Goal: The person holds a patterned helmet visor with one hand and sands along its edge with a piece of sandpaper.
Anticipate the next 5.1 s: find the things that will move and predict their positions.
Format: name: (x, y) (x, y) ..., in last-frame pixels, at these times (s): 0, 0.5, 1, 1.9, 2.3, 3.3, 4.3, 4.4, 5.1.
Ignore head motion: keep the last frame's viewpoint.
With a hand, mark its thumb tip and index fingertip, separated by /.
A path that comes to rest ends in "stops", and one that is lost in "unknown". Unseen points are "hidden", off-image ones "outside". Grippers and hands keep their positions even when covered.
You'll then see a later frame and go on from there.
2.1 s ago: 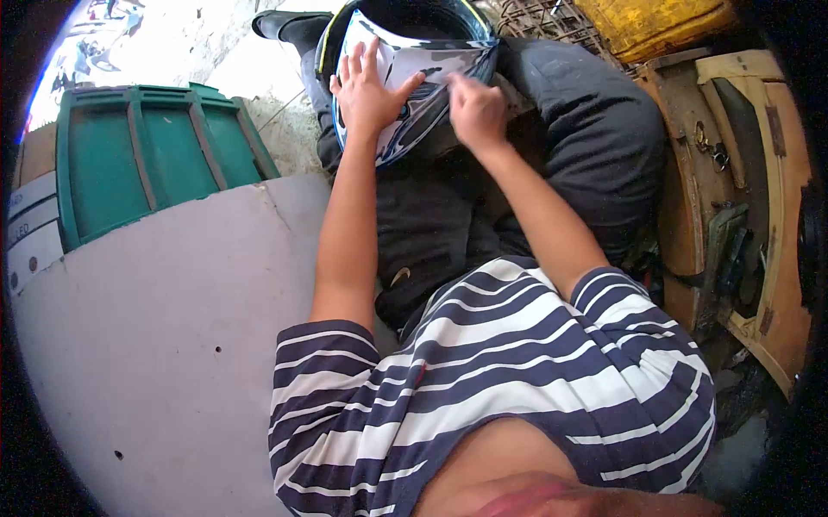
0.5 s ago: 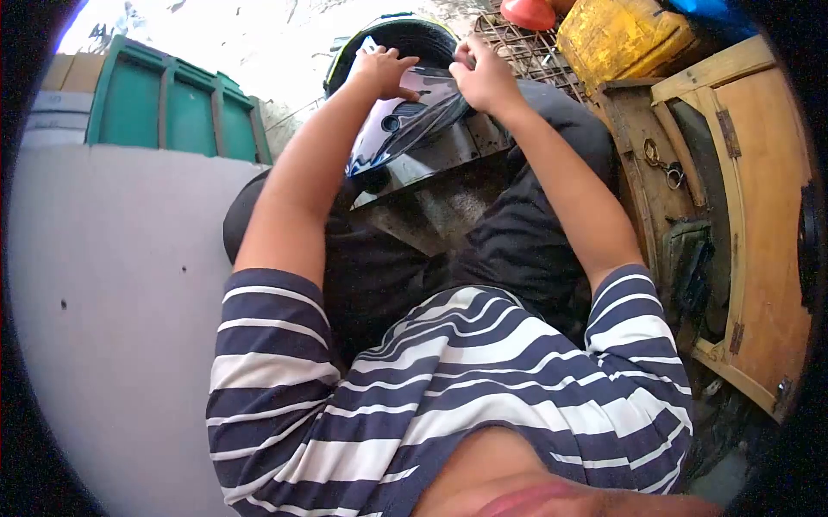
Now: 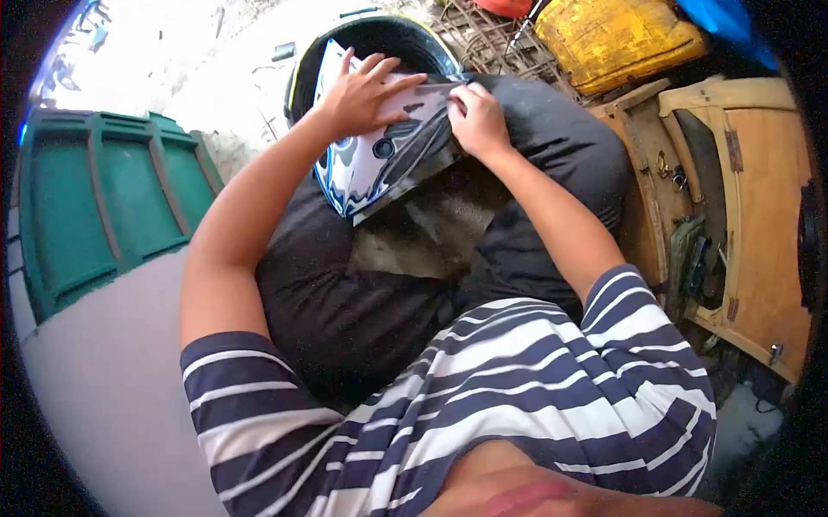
small piece of sandpaper: (457, 97) (451, 105) (438, 114) (462, 94) (438, 109) (459, 93) (446, 103) (458, 94) (440, 109)
right hand: (450, 102)/(451, 97) (448, 109)/(446, 101) (437, 117)/(439, 110) (462, 93)/(461, 93) (438, 111)/(440, 110) (453, 97)/(454, 96) (443, 103)/(447, 103) (455, 99)/(456, 98) (442, 110)/(443, 108)

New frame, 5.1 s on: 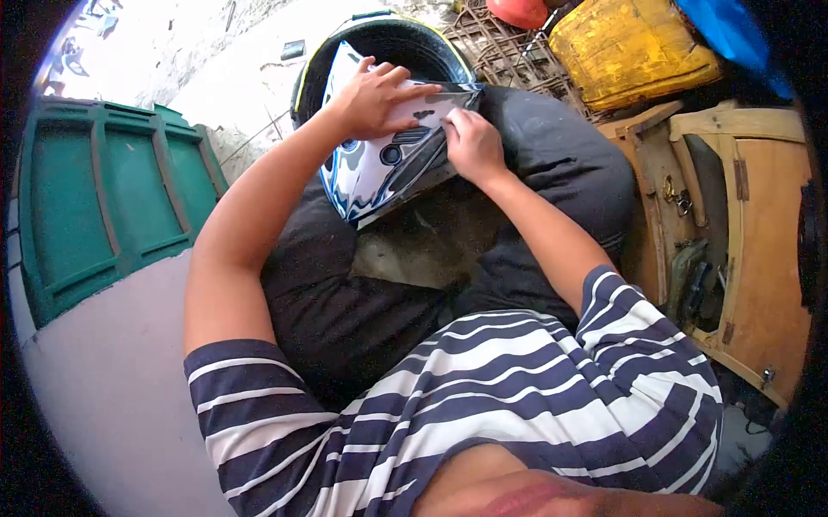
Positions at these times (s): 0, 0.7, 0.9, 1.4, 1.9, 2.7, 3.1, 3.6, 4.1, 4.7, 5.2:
small piece of sandpaper: (448, 119) (469, 103) (453, 111) (446, 118) (450, 115) (457, 112) (452, 114) (445, 122) (453, 118) (446, 120) (439, 124)
left hand: (414, 119)/(442, 88) (410, 122)/(440, 87) (412, 124)/(440, 88) (410, 122)/(426, 94) (407, 122)/(425, 93) (408, 125)/(429, 95) stops
right hand: (450, 120)/(451, 118) (467, 105)/(466, 102) (450, 114)/(453, 110) (445, 119)/(446, 117) (449, 120)/(448, 117) (454, 113)/(456, 109) (452, 115)/(453, 111) (443, 123)/(446, 122) (445, 118)/(449, 116) (447, 118)/(448, 113) (442, 128)/(442, 122)

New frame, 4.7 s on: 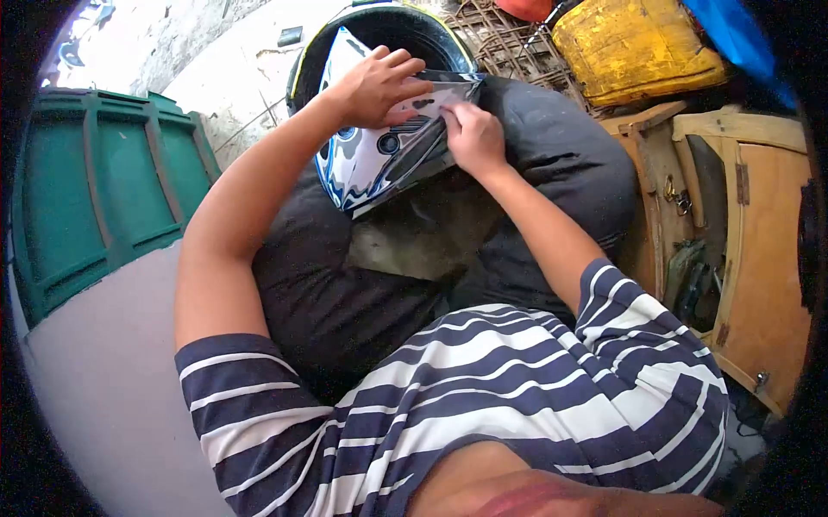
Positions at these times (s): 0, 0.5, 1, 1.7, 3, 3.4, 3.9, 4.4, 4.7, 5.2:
small piece of sandpaper: (446, 110) (440, 113) (475, 88) (448, 108) (468, 94) (450, 109) (449, 107) (462, 98) stops
right hand: (448, 107)/(449, 102) (442, 117)/(443, 112) (466, 90)/(471, 91) (447, 111)/(446, 105) (463, 97)/(464, 94) (452, 110)/(451, 104) (450, 109)/(448, 102) (452, 105)/(452, 98) (457, 102)/(456, 96) (462, 97)/(461, 92)

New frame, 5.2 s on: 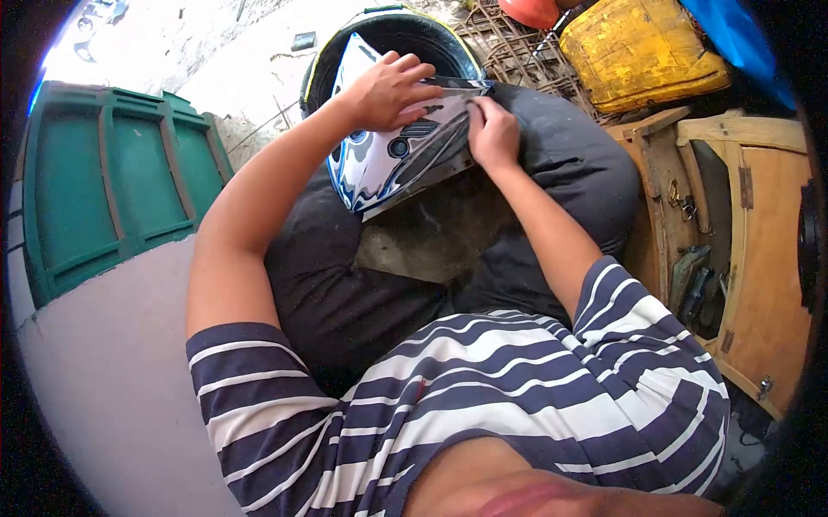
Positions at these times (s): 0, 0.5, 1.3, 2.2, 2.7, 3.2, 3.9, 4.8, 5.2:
small piece of sandpaper: (472, 103) (460, 114) (443, 133) (455, 118) (457, 115) (477, 100) (472, 104) (473, 104) (447, 122)
right hand: (470, 103)/(470, 98) (462, 112)/(462, 109) (445, 137)/(441, 132) (459, 118)/(458, 112) (459, 118)/(455, 111) (477, 99)/(474, 95) (466, 105)/(467, 103) (470, 104)/(471, 104) (448, 124)/(449, 121)

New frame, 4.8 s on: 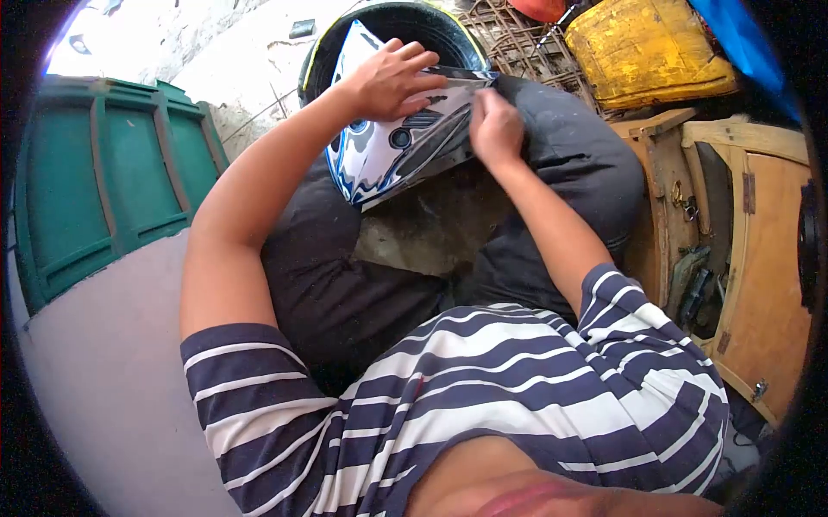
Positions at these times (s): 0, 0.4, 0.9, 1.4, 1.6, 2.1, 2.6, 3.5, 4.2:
small piece of sandpaper: (477, 96) (450, 113) (477, 97) (484, 95) (453, 115) (482, 94) (476, 98) (453, 111) (469, 101)
right hand: (475, 96)/(476, 95) (452, 116)/(452, 112) (468, 101)/(470, 101) (481, 97)/(480, 95) (455, 117)/(456, 119) (475, 95)/(474, 94) (474, 98)/(475, 97) (457, 107)/(457, 104) (473, 104)/(474, 107)

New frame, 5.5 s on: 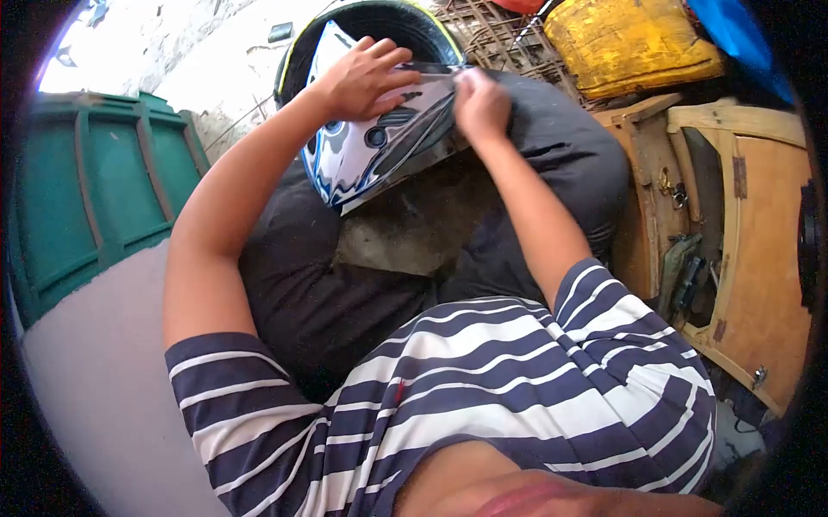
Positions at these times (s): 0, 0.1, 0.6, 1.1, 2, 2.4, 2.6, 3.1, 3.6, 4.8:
small piece of sandpaper: (459, 80) (459, 80) (450, 85) (442, 91) (455, 83) (435, 96) (465, 79) (431, 96) (457, 83) (461, 82)
right hand: (459, 78)/(459, 81) (457, 76)/(458, 83) (447, 88)/(450, 91) (441, 93)/(444, 96) (449, 83)/(453, 86) (431, 98)/(437, 98) (460, 77)/(461, 81) (430, 97)/(437, 100) (449, 84)/(453, 86) (458, 81)/(460, 81)

